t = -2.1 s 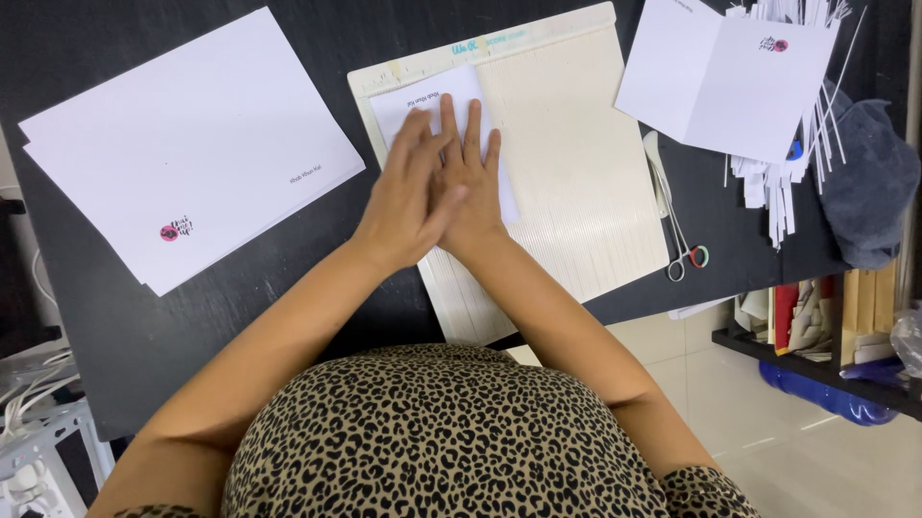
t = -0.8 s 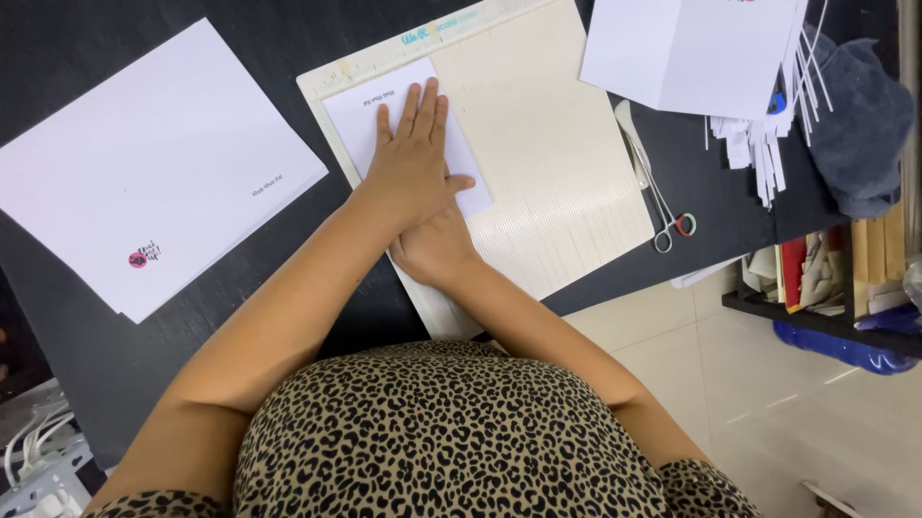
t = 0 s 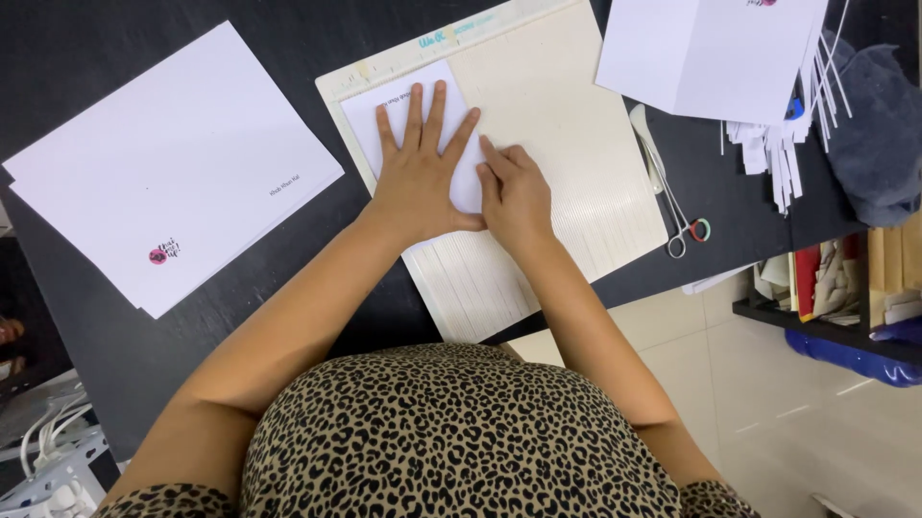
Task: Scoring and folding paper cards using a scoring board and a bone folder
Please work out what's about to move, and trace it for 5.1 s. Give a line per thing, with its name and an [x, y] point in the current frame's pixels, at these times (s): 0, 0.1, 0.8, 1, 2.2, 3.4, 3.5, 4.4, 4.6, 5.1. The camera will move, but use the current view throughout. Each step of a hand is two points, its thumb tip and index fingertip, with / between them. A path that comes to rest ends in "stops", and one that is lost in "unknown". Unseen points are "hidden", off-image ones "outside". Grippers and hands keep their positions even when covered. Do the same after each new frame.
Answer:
cream bone folder: [647, 147] [647, 147] [647, 147] [647, 147] [670, 156] [673, 138] [663, 144] [445, 80] [455, 105] [501, 194]
left hand: [496, 223]/[475, 108] [495, 222]/[476, 110] [484, 212]/[467, 114] [481, 214]/[467, 115] [484, 223]/[470, 115] [477, 183]/[436, 101] [477, 184]/[436, 102] [477, 183]/[436, 102] [478, 183]/[435, 102] [468, 168]/[437, 101]
right hand: [485, 169]/[483, 140] [480, 164]/[478, 132] [452, 187]/[474, 135] [454, 186]/[474, 136] [686, 162]/[678, 141] [696, 162]/[679, 147] [680, 160]/[666, 147] [465, 95]/[449, 72] [478, 118]/[461, 96] [515, 201]/[500, 181]

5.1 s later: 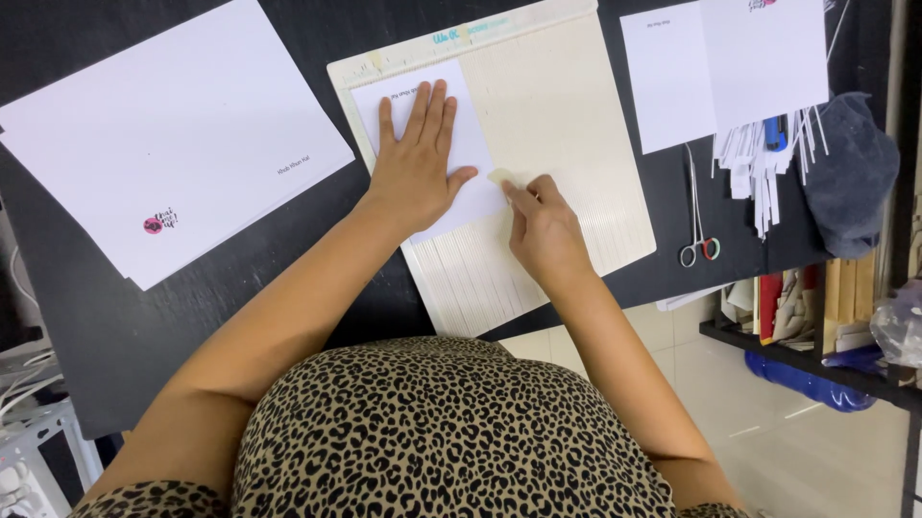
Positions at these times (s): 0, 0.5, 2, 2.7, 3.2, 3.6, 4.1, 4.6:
white folded card with logo: [429, 148] [430, 151] [507, 174] [514, 147] [442, 112] [512, 194] [484, 238] [499, 190]
cream bone folder: [514, 191] [541, 236] hidden [622, 316] stops
left hand: [477, 166]/[452, 98] [492, 219]/[463, 112] [405, 190]/[405, 161] [473, 289]/[429, 144] [392, 174]/[395, 140] [440, 221]/[444, 212] [431, 255]/[457, 247] [459, 206]/[421, 131]
right hand: [520, 203]/[507, 183] [546, 247]/[536, 224] [544, 216]/[550, 197] [531, 226]/[518, 238] [518, 231]/[506, 227] [509, 197]/[629, 167] [529, 252]/[530, 239] [525, 223]/[558, 220]

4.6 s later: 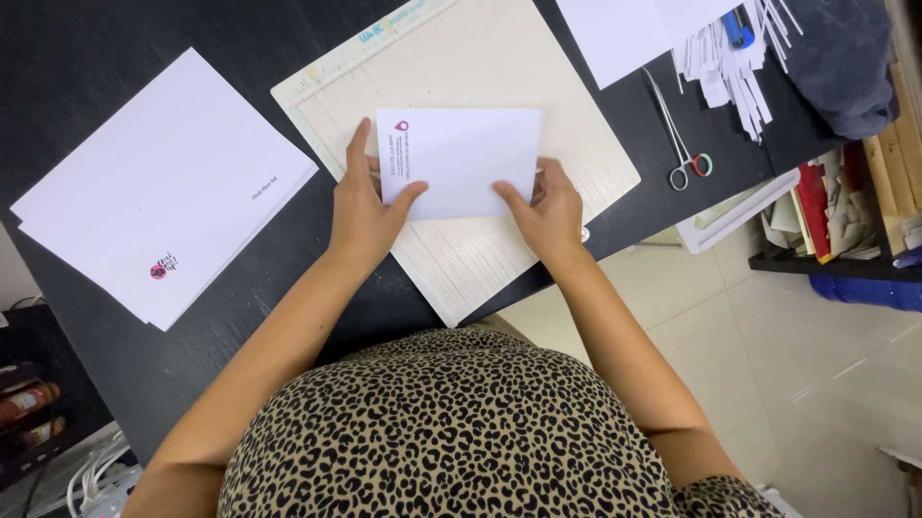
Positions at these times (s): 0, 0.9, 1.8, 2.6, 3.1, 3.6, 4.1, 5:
white folded card with logo: [460, 163] [449, 157] [460, 142] [456, 151] [449, 146] [421, 136] [435, 200] [426, 179]
cream bone folder: [581, 227] [533, 209] [546, 139] [487, 253] [576, 167] [572, 174] stops
left hand: [422, 187]/[365, 126] [475, 212]/[470, 150] [474, 184]/[468, 136] [485, 204]/[489, 150] [474, 203]/[480, 131] [351, 190]/[340, 128] [403, 170]/[364, 98] [352, 128]/[347, 130]
right hand: [497, 189]/[531, 179] [545, 231]/[562, 204] [546, 168]/[557, 128] [496, 287]/[481, 246] [570, 194]/[575, 162] [507, 176]/[515, 133] [483, 193]/[496, 142] [486, 170]/[486, 177]

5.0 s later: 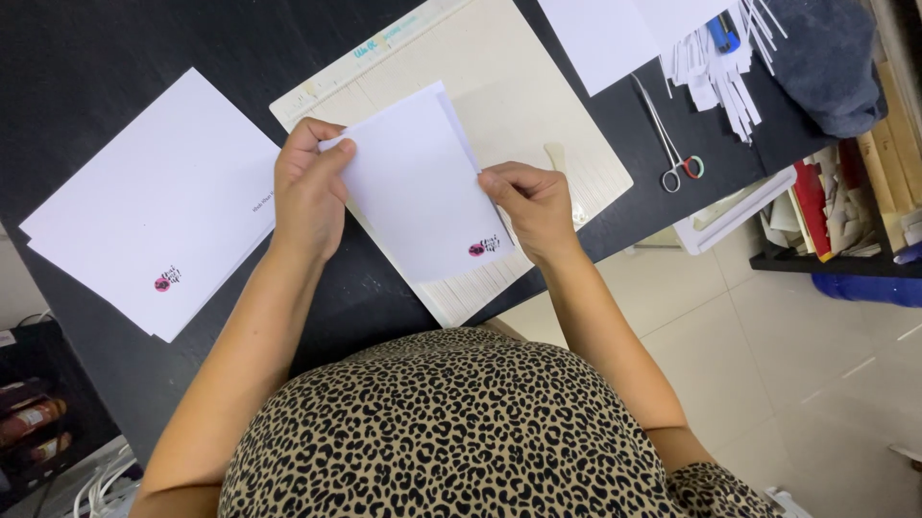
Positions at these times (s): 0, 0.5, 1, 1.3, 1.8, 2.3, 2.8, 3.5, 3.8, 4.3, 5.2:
white folded card with logo: [421, 187] [402, 167] [398, 167] [422, 161] [435, 185] [423, 184] [428, 188] [437, 204] [438, 204] [445, 188] [412, 131]
left hand: [348, 139]/[343, 142] [311, 155]/[304, 154] [316, 159]/[323, 127] [334, 136]/[347, 107] [403, 160]/[377, 118] [426, 175]/[371, 129] [420, 168]/[383, 135] [435, 182]/[400, 149] [421, 172]/[398, 145] [426, 211]/[395, 163] [444, 197]/[438, 142]
right hand: [478, 177]/[479, 184] [438, 230]/[457, 164] [432, 257]/[465, 162] [487, 172]/[485, 159] [501, 173]/[504, 149] [479, 179]/[493, 154] [479, 182]/[496, 154] [483, 191]/[503, 149] [484, 190]/[503, 152] [490, 179]/[497, 174] [451, 149]/[460, 160]

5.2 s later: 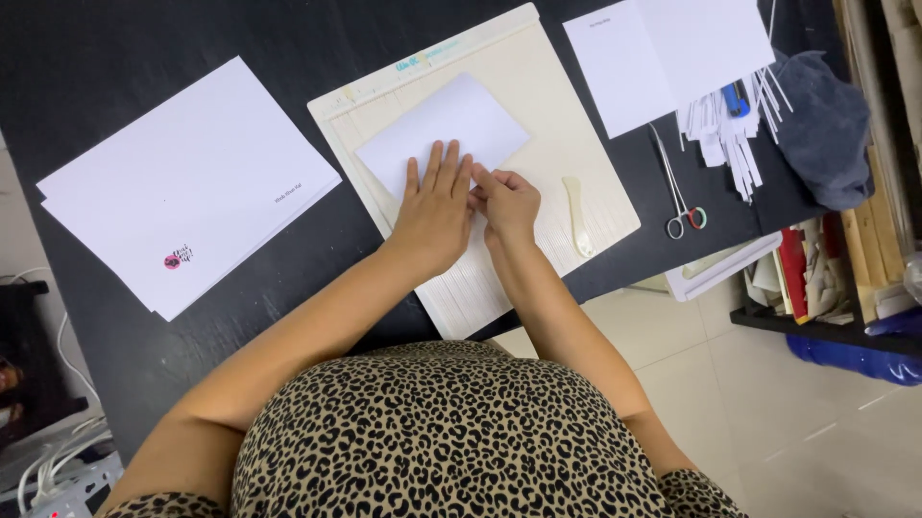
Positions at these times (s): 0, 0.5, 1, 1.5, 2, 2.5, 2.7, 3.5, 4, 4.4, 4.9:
white folded card with logo: [442, 147] [431, 141] [426, 140] [433, 148] [432, 158] [432, 156] [432, 154] [436, 158] stops
cream bone folder: [578, 216] [578, 216] [578, 216] [578, 216] [578, 216] [578, 216] [578, 216] [581, 201] [519, 150] [443, 117] [504, 73]
left hand: [465, 213]/[467, 161] [448, 196]/[455, 152] [435, 197]/[451, 154] [434, 202]/[454, 164] [444, 219]/[459, 180] [449, 198]/[442, 153] [449, 198]/[440, 147] stops
right hand: [475, 168]/[482, 180] [466, 163]/[473, 176] [499, 153]/[506, 127] [499, 166]/[509, 138] [468, 182]/[463, 158] [459, 180]/[451, 142] [452, 168]/[449, 129] [570, 214]/[589, 182] [534, 156]/[524, 140] [443, 113]/[448, 117] [497, 73]/[505, 73]

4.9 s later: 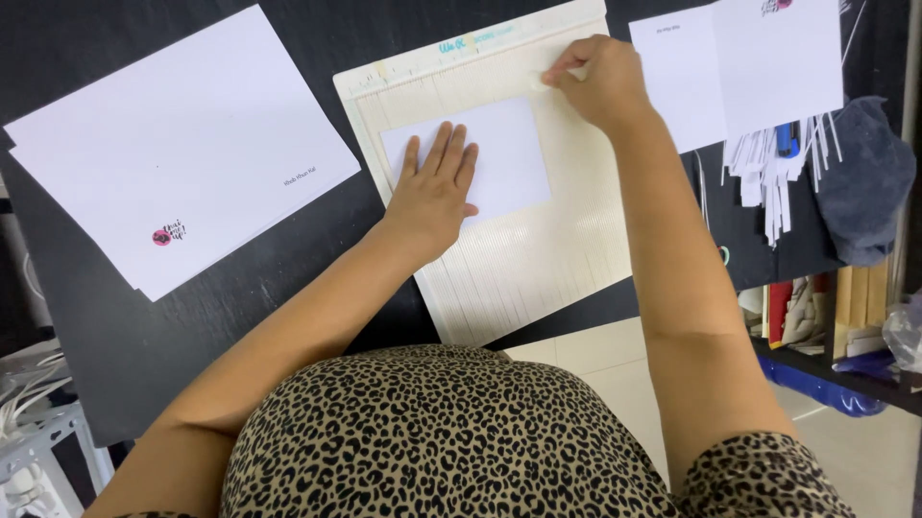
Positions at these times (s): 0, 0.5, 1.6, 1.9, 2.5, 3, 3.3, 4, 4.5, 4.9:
white folded card with logo: [465, 165] [465, 163] [463, 164] [463, 160] [467, 164] [476, 166] [528, 118] [505, 136] [499, 94] [388, 135]
cream bone folder: [556, 76] [521, 96] [408, 133] [422, 132] [607, 102] [705, 262] [758, 287] stops
white creased card with logo: [738, 70] [738, 70] [738, 70] [738, 70] [738, 70] [738, 70] [738, 70] [720, 45] [742, 13] [729, 121]
left hand: [474, 203]/[472, 145] [470, 202]/[484, 153] [468, 207]/[483, 177] [470, 205]/[480, 179] [474, 202]/[460, 145] [443, 128]/[446, 123] [463, 143]/[469, 126] [442, 187]/[444, 151] [446, 164]/[446, 129] [431, 159]/[449, 136]
right hand: [547, 73]/[556, 76] [515, 97]/[526, 95] [399, 120]/[408, 121] [406, 119]/[420, 119] [567, 84]/[584, 88] [654, 231]/[661, 243] [650, 213]/[648, 211] [764, 85]/[787, 89] [794, 50]/[793, 49] [790, 123]/[833, 101]

